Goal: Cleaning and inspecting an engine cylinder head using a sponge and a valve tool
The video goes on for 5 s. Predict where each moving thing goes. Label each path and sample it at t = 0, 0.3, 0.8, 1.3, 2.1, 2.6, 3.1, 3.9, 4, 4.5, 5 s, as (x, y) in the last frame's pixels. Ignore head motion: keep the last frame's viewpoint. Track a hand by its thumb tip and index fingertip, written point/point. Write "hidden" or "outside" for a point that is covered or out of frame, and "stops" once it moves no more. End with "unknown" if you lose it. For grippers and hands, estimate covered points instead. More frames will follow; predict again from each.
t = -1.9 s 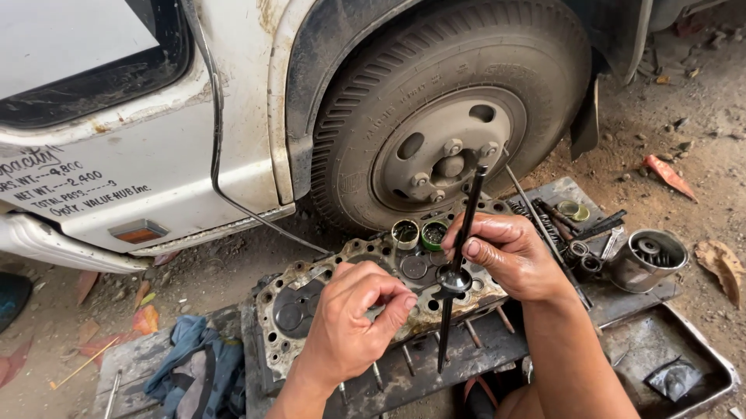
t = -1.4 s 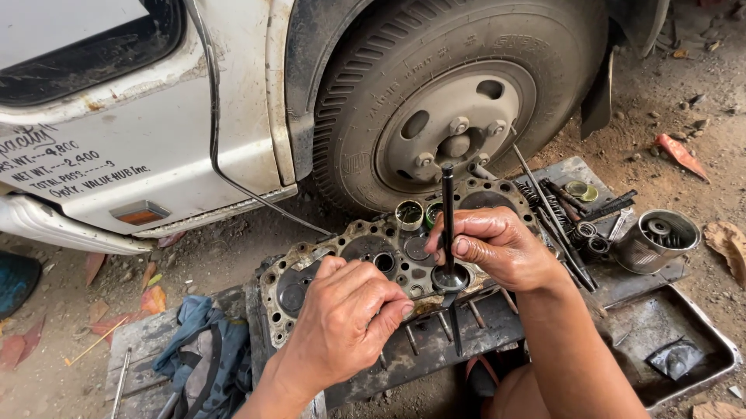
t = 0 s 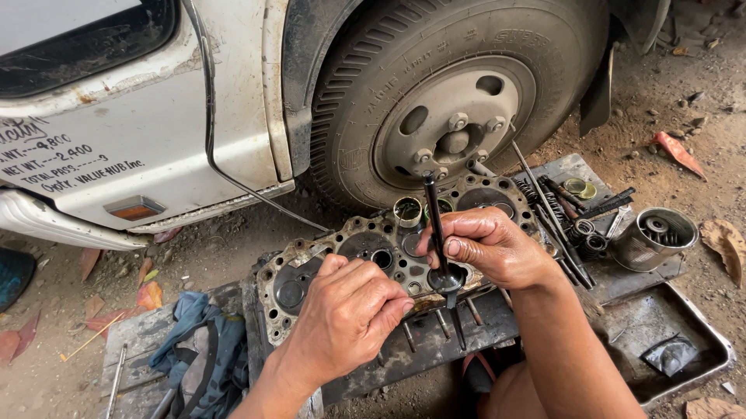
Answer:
engine valve with black lapping stick attached: (446, 277) (446, 276) (447, 276) (445, 277) (445, 275) (441, 275) (440, 273) (438, 270) (439, 270) (429, 272) (421, 279)
thin small applicator stick: (424, 296) (422, 294) (419, 291) (415, 289) (412, 282) (410, 284) (412, 284) (418, 291) (422, 293) (410, 290) (412, 297)
left hand: (409, 300)/(401, 305) (407, 299)/(399, 304) (406, 298)/(397, 301) (400, 296)/(391, 299) (399, 292)/(388, 298) (399, 291)/(388, 297) (401, 296)/(391, 300) (410, 299)/(400, 305) (411, 301)/(400, 307) (403, 302)/(392, 306) (401, 303)/(394, 306)
right hand: (445, 248)/(427, 251) (445, 247)/(427, 250) (452, 245)/(434, 246) (455, 242)/(438, 248) (460, 236)/(444, 247) (464, 238)/(448, 248) (463, 239)/(450, 246) (461, 241)/(448, 240) (460, 242)/(448, 240) (435, 254)/(432, 241) (413, 261)/(418, 246)

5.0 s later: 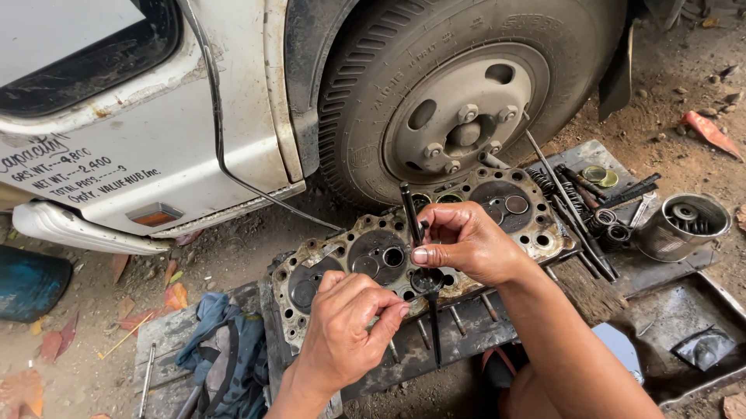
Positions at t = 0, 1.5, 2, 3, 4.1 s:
left hand: (404, 306)/(397, 309) (397, 307)/(390, 311) (398, 307)/(388, 312) (393, 309)/(383, 317) (396, 313)/(388, 322)
right hand: (418, 261)/(423, 246) (426, 249)/(425, 237) (428, 247)/(426, 235) (425, 249)/(426, 235) (415, 253)/(422, 241)

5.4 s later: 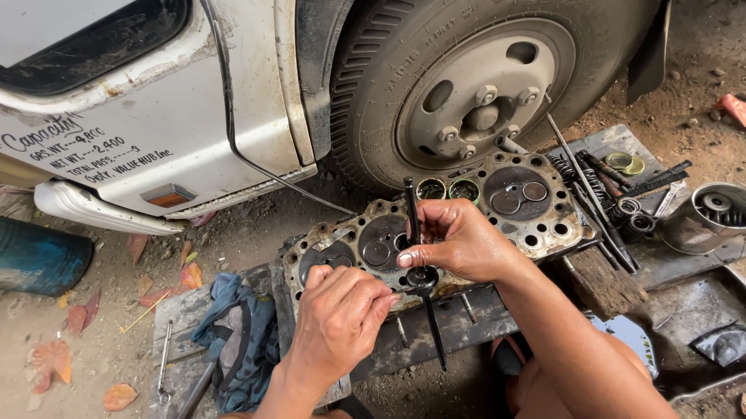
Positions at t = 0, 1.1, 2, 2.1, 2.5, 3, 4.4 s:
engine valve with black lapping stick attached: (422, 278) (419, 281) (418, 280) (419, 279) (420, 279) (419, 280) (477, 248)
left hand: (393, 295)/(385, 300) (394, 298)/(390, 302) (393, 302)/(388, 309) (392, 304)/(388, 308) (388, 300)/(383, 304) (392, 300)/(389, 299) (382, 261)/(380, 263)
right hand: (402, 264)/(418, 249) (394, 264)/(415, 253) (396, 261)/(413, 251) (396, 261)/(412, 251) (400, 260)/(413, 249) (400, 260)/(413, 249) (472, 216)/(462, 196)

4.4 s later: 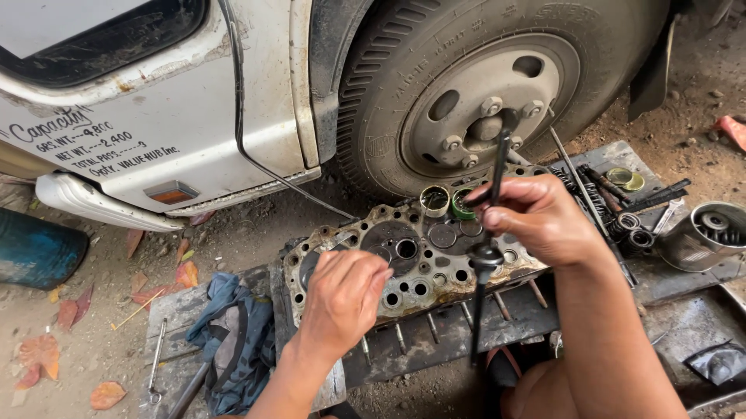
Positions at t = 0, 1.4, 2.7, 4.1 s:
engine valve with black lapping stick attached: (486, 256) (522, 231) (483, 252) (478, 256)
left hand: (391, 266)/(389, 268) (442, 205)/(452, 207) (455, 272)/(449, 271) (454, 278)/(448, 276)
right hand: (482, 224)/(472, 204) (523, 185)/(529, 169) (472, 232)/(481, 212) (462, 234)/(473, 219)

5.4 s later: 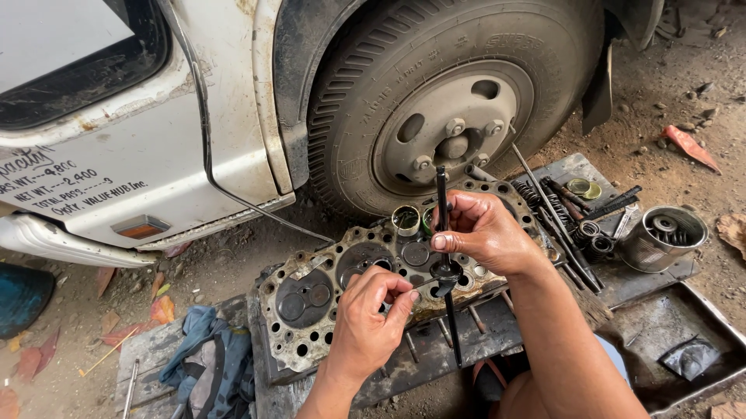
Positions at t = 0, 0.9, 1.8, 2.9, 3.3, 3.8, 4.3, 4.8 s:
engine valve with black lapping stick attached: (446, 270) (485, 242) (483, 247) (483, 246) (482, 249) (468, 253) stops
thin small applicator stick: (425, 285) hidden hidden hidden (427, 233) (447, 264) stops
left hand: (414, 297)/(407, 293) (420, 224)/(424, 223) (416, 227)/(413, 229) (425, 231)/(420, 233) (420, 230)/(420, 233) (439, 266)/(433, 267) stops
right hand: (434, 246)/(440, 231) (477, 204)/(484, 191) (474, 209)/(481, 195) (476, 207)/(484, 194) (473, 210)/(481, 196) (462, 221)/(466, 207) stops

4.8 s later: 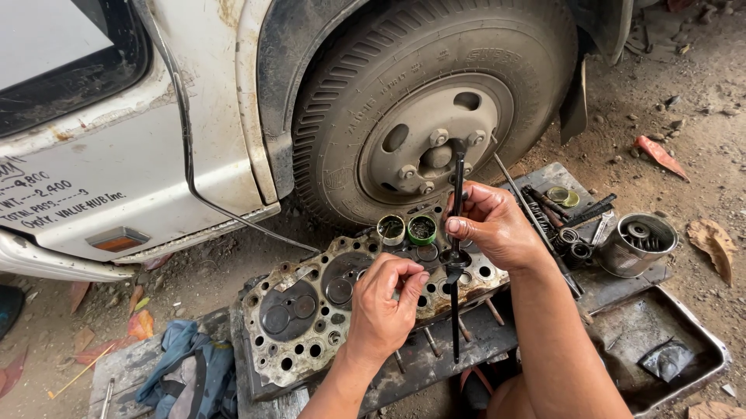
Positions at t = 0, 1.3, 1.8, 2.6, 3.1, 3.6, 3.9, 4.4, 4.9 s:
engine valve with black lapping stick attached: (455, 260) (448, 263) (438, 279) (441, 308) (449, 306) (454, 304) (456, 301) (456, 301) (482, 277)
thin small applicator stick: (435, 270) (427, 273) (383, 292) (416, 328) (432, 323) (443, 321) (449, 319) (448, 318) hidden
left hand: (426, 276)/(418, 273) (418, 283)/(412, 280) (377, 299)/(380, 300) (405, 333)/(397, 328) (422, 328)/(416, 325) (435, 326)/(428, 325) (440, 325)/(433, 324) (436, 325)/(431, 325) (410, 227)/(412, 225)
right hand: (449, 227)/(452, 214) (441, 236)/(448, 221) (432, 257)/(432, 243) (441, 285)/(431, 275) (443, 291)/(435, 276) (446, 290)/(436, 273) (445, 287)/(435, 272) (445, 285)/(436, 273) (480, 252)/(475, 243)

